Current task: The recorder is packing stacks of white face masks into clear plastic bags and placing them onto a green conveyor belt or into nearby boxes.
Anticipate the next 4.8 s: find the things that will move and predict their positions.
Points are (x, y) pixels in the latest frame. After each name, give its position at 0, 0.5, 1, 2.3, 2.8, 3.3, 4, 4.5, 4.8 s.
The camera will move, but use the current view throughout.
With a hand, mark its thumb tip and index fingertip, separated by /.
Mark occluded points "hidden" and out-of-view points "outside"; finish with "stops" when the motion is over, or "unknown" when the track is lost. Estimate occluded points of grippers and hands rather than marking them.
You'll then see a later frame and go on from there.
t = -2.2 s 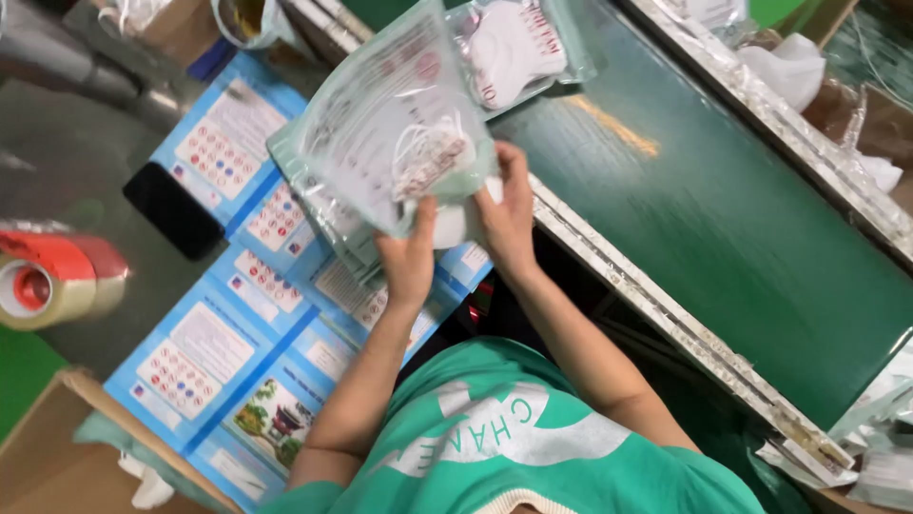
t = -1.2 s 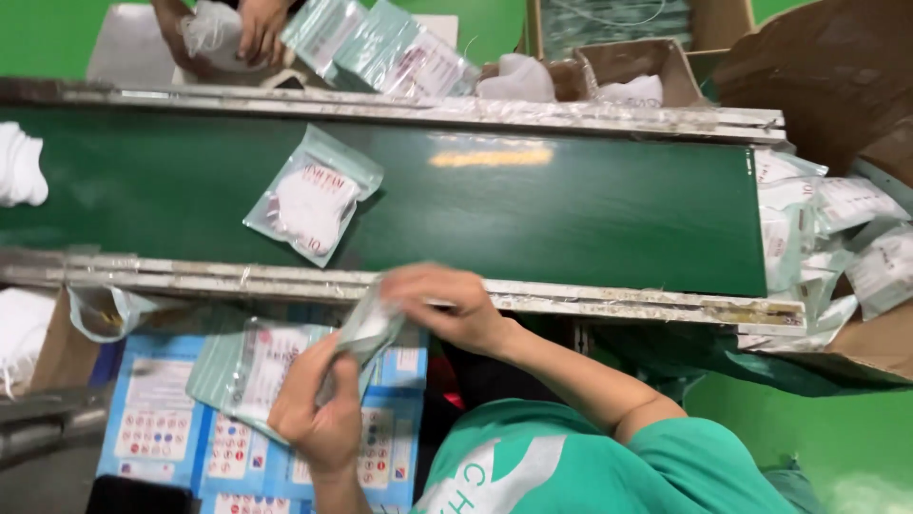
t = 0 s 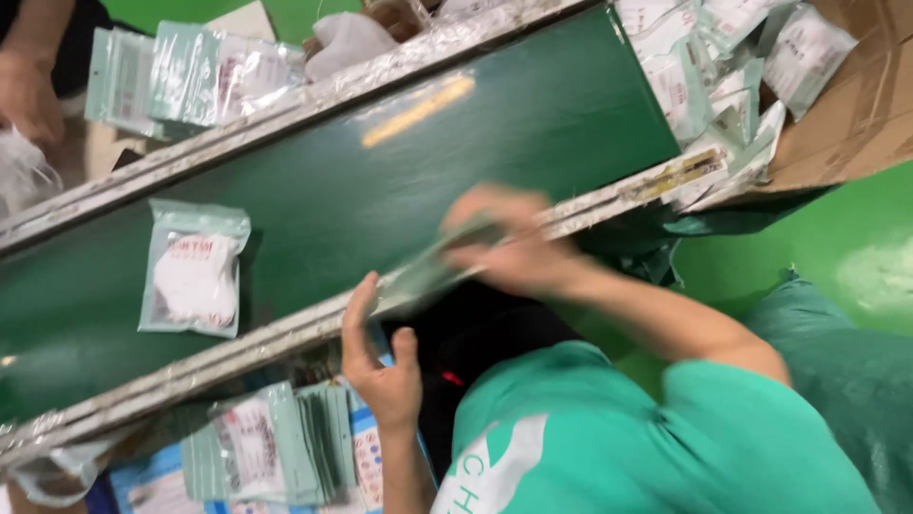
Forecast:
filled mask packet: (195, 268) (195, 268) (195, 268) (195, 268) (195, 268) (195, 268) (268, 215) hidden hidden
left hand: (400, 318)/(375, 289) (466, 239)/(449, 209) (462, 230)/(458, 208) (455, 211)/(457, 198) (457, 212)/(452, 195) (471, 240)/(460, 221) outside outside/(227, 487) unknown
right hand: (453, 255)/(452, 241) (673, 153)/(670, 148) unknown

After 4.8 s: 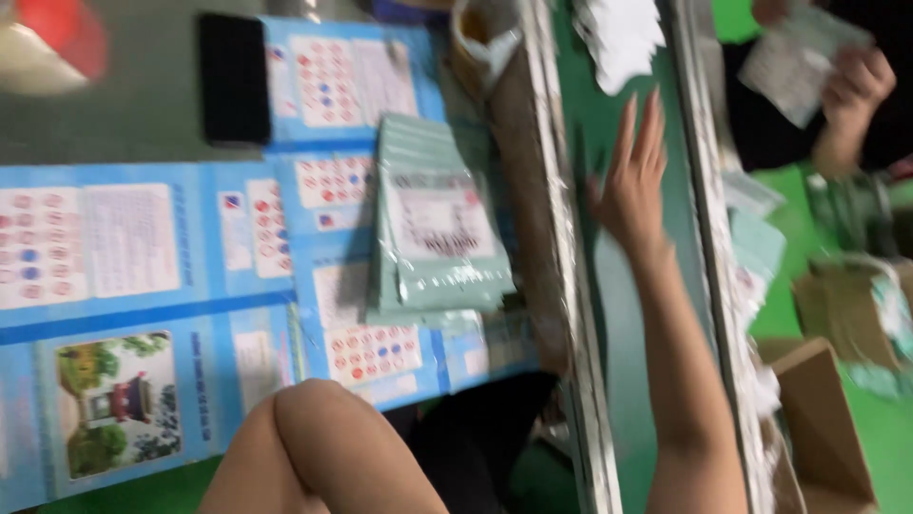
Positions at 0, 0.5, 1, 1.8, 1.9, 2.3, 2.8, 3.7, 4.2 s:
stack of white face masks: (619, 37) (601, 15) (733, 386) (712, 483) (716, 504) (677, 445) (715, 480) (709, 465) (703, 467)
filled mask packet: hidden hidden (712, 338) outside outside stops
right hand: (591, 177)/(630, 103) (585, 52)/(581, 41) (749, 412)/(792, 391) outside outside (676, 478)/(756, 455) (715, 503)/outside (724, 507)/(793, 508) outside

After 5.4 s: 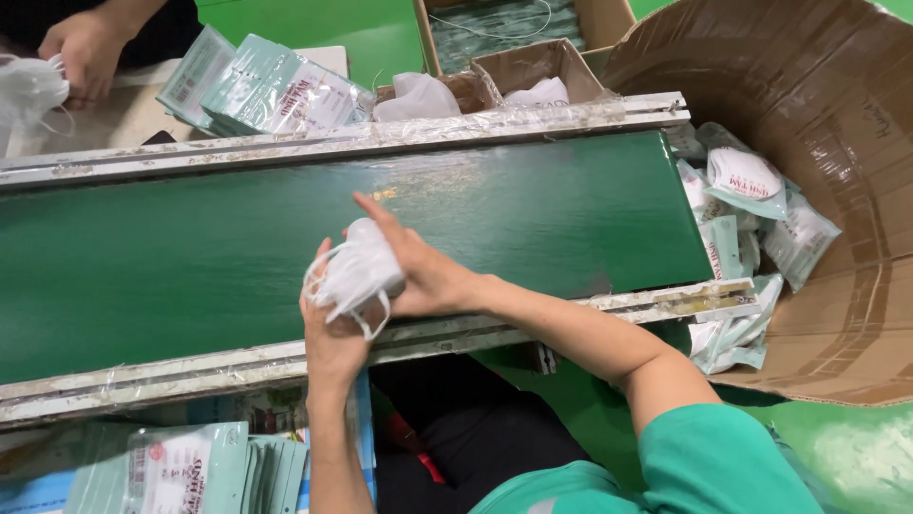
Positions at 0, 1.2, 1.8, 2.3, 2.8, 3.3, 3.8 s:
stack of white face masks: (357, 274) (347, 249) (345, 223) (294, 262) (196, 474) (192, 457) (180, 491)
green and clear mask bag: (171, 471) (171, 471) (171, 471) outside outside outside outside
left hand: (393, 306)/(353, 260) (377, 278)/(313, 237) (253, 470)/(222, 466) (205, 475)/(197, 462) (166, 499)/(161, 492) outside (177, 506)/outside
right hand: (372, 312)/(361, 200) (382, 249)/(367, 222) (370, 227)/(363, 204) (311, 263)/(299, 244) (194, 456)/(176, 438) (198, 432)/(176, 407) (256, 460)/(236, 434)

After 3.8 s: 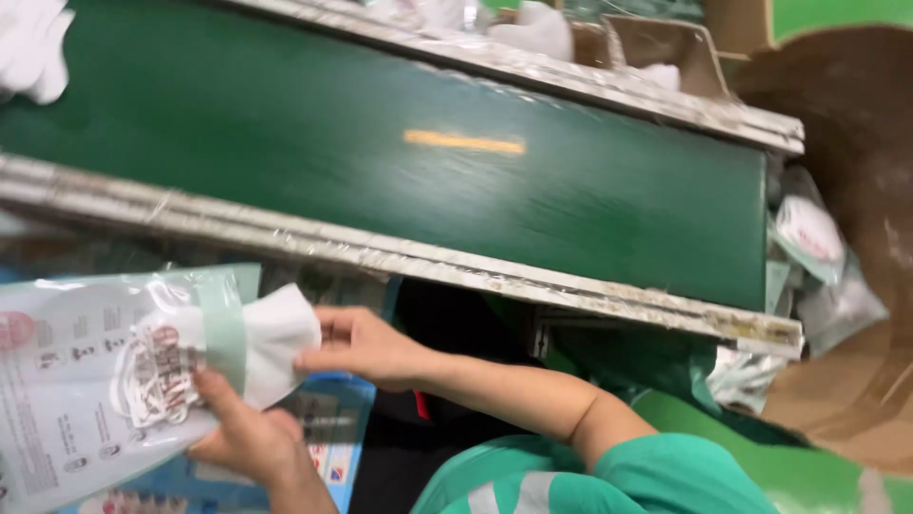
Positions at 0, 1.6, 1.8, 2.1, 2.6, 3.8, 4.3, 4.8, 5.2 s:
green and clear mask bag: (114, 378) (364, 354) (365, 359) (340, 383) (722, 187) (683, 201) stops
stack of white face masks: (31, 50) hidden hidden hidden hidden (45, 68) (349, 76) (387, 119) (418, 128)
right hand: (305, 353)/(289, 321) (414, 287)/(411, 291) (410, 306)/(406, 304) (396, 351)/(390, 340) (636, 245)/(647, 221) (111, 55)/(88, 52) (413, 116)/outside (447, 142)/(450, 25) (424, 163)/(424, 84)

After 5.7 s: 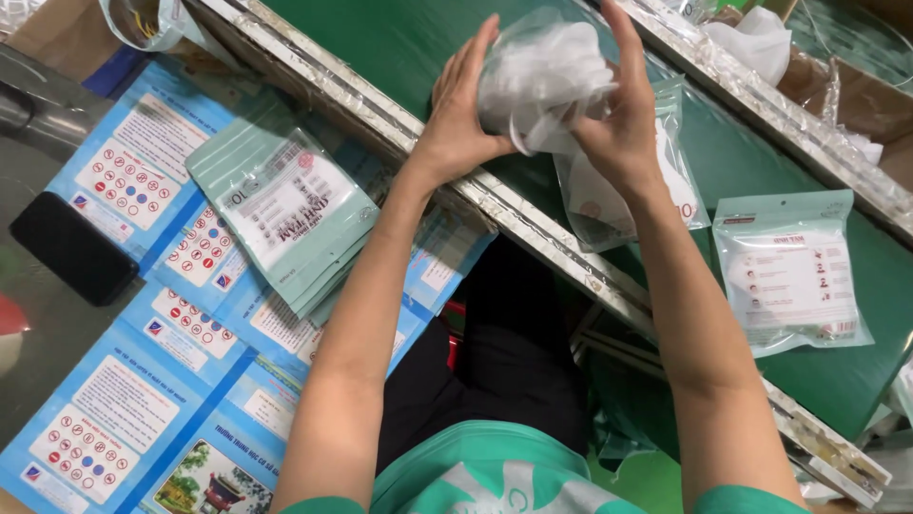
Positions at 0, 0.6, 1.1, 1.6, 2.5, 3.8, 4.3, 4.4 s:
stack of white face masks: (545, 80) (534, 76) (537, 84) (329, 251) (345, 227) hidden hidden hidden
green and clear mask bag: (290, 207) (290, 207) (285, 205) (280, 218) (304, 187) (402, 252) (397, 258) (415, 257)
left hand: (532, 156)/(498, 25) (502, 115)/(497, 61) (322, 243)/(317, 238) (305, 252)/(300, 242) (335, 254)/(318, 223) (343, 269)/(320, 238) (362, 249)/(363, 231) (359, 248)/(360, 231)
right hand: (529, 125)/(608, 7) (556, 103)/(572, 41) (564, 69)/(556, 73) (344, 234)/(342, 207) (364, 220)/(370, 193) (414, 251)/(411, 237) (404, 276)/(406, 243) (414, 265)/(414, 232)

